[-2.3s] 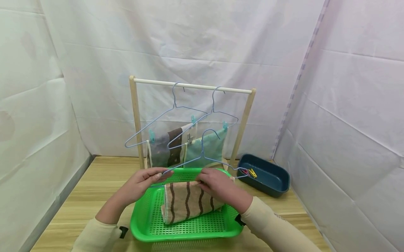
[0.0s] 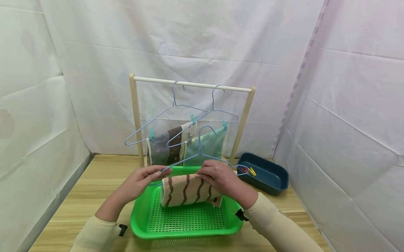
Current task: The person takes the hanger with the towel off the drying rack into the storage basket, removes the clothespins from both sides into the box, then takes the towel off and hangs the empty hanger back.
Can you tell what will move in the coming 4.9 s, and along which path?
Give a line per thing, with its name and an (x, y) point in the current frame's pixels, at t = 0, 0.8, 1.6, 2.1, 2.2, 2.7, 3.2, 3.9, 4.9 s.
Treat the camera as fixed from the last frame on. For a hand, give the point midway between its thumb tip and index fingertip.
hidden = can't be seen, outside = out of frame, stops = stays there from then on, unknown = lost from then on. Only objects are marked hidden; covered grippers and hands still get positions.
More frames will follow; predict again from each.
beige towel with brown stripes: (189, 190) (194, 192) (196, 187) (196, 182) (196, 182) (197, 179) (199, 176) (199, 176) (199, 186)
blue wire hanger: (201, 160) (199, 159) (199, 158) (198, 156) stops
right hand: (197, 179) (199, 174) (205, 166) (206, 161) (207, 160) (209, 156) (212, 153) (214, 150) (212, 157)

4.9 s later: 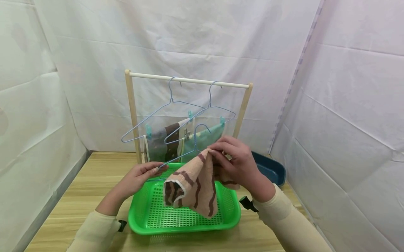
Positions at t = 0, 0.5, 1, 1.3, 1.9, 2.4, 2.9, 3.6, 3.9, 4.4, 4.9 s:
beige towel with brown stripes: (196, 182) (192, 193) (191, 197) (190, 201) (188, 203) (188, 203) (187, 203) (189, 201) (190, 200) stops
blue wire hanger: (194, 152) (195, 155) (195, 156) (196, 156) (196, 156) (195, 156) (194, 154) (196, 140) (199, 134) (201, 123) (201, 115)
right hand: (209, 153) (198, 168) (194, 177) (192, 185) (190, 205) (191, 208) (190, 211) (196, 202) (199, 196) (217, 183) (221, 184)

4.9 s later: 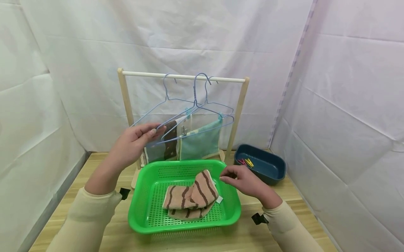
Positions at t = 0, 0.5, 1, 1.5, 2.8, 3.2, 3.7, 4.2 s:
blue wire hanger: (196, 112) (207, 105) (222, 101) (229, 108) (230, 112) stops
left hand: (160, 129) (175, 119) (194, 115) (204, 121) (195, 124) (170, 126) (165, 129) (176, 124)
right hand: (220, 180) (220, 182) (219, 182) (219, 183) (219, 185) (224, 184) (228, 184) (228, 185)

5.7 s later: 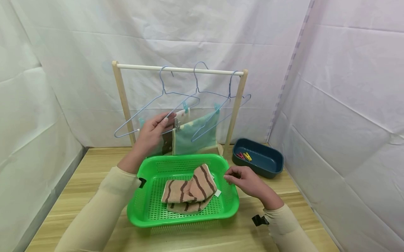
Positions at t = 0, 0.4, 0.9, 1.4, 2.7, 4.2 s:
blue wire hanger: (197, 99) (191, 98) (181, 97) (170, 100) (170, 124) (193, 142)
mint green towel: (196, 135) (190, 135) (182, 135) (174, 138) (171, 166) (183, 182)
teal clothespin: (217, 108) (213, 107) (207, 107) (200, 108) (208, 140) (223, 159)
grey clothespin: (177, 124) (170, 124) (159, 127) (145, 129) (136, 153) (160, 164)
left hand: (170, 115) (161, 115) (147, 116) (132, 120) (121, 141) (150, 155)
right hand: (225, 180) (225, 180) (223, 181) (223, 181) (223, 183) (224, 160)

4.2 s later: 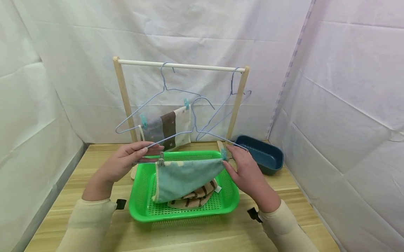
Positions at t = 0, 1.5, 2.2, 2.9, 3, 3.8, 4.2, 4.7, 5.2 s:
teal clothespin: (224, 155) (224, 155) (225, 157) (225, 157) (225, 157) (231, 150) (241, 144) (254, 134) (254, 133)
right hand: (225, 156) (221, 159) (221, 162) (223, 158) (223, 157) (229, 150) (238, 143) (252, 132) (252, 134)

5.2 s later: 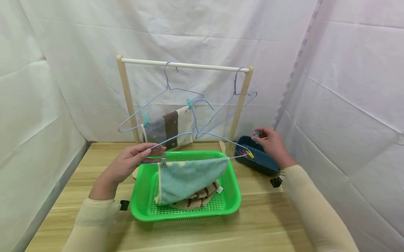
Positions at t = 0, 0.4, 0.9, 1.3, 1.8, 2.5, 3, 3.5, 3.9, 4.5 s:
teal clothespin: (256, 134) (256, 135) (250, 140) hidden hidden hidden hidden (243, 148) (243, 148) hidden
right hand: (254, 135) (253, 138) (252, 142) (250, 144) (247, 144) (246, 145) (246, 145) (246, 135) (254, 122) (213, 146)

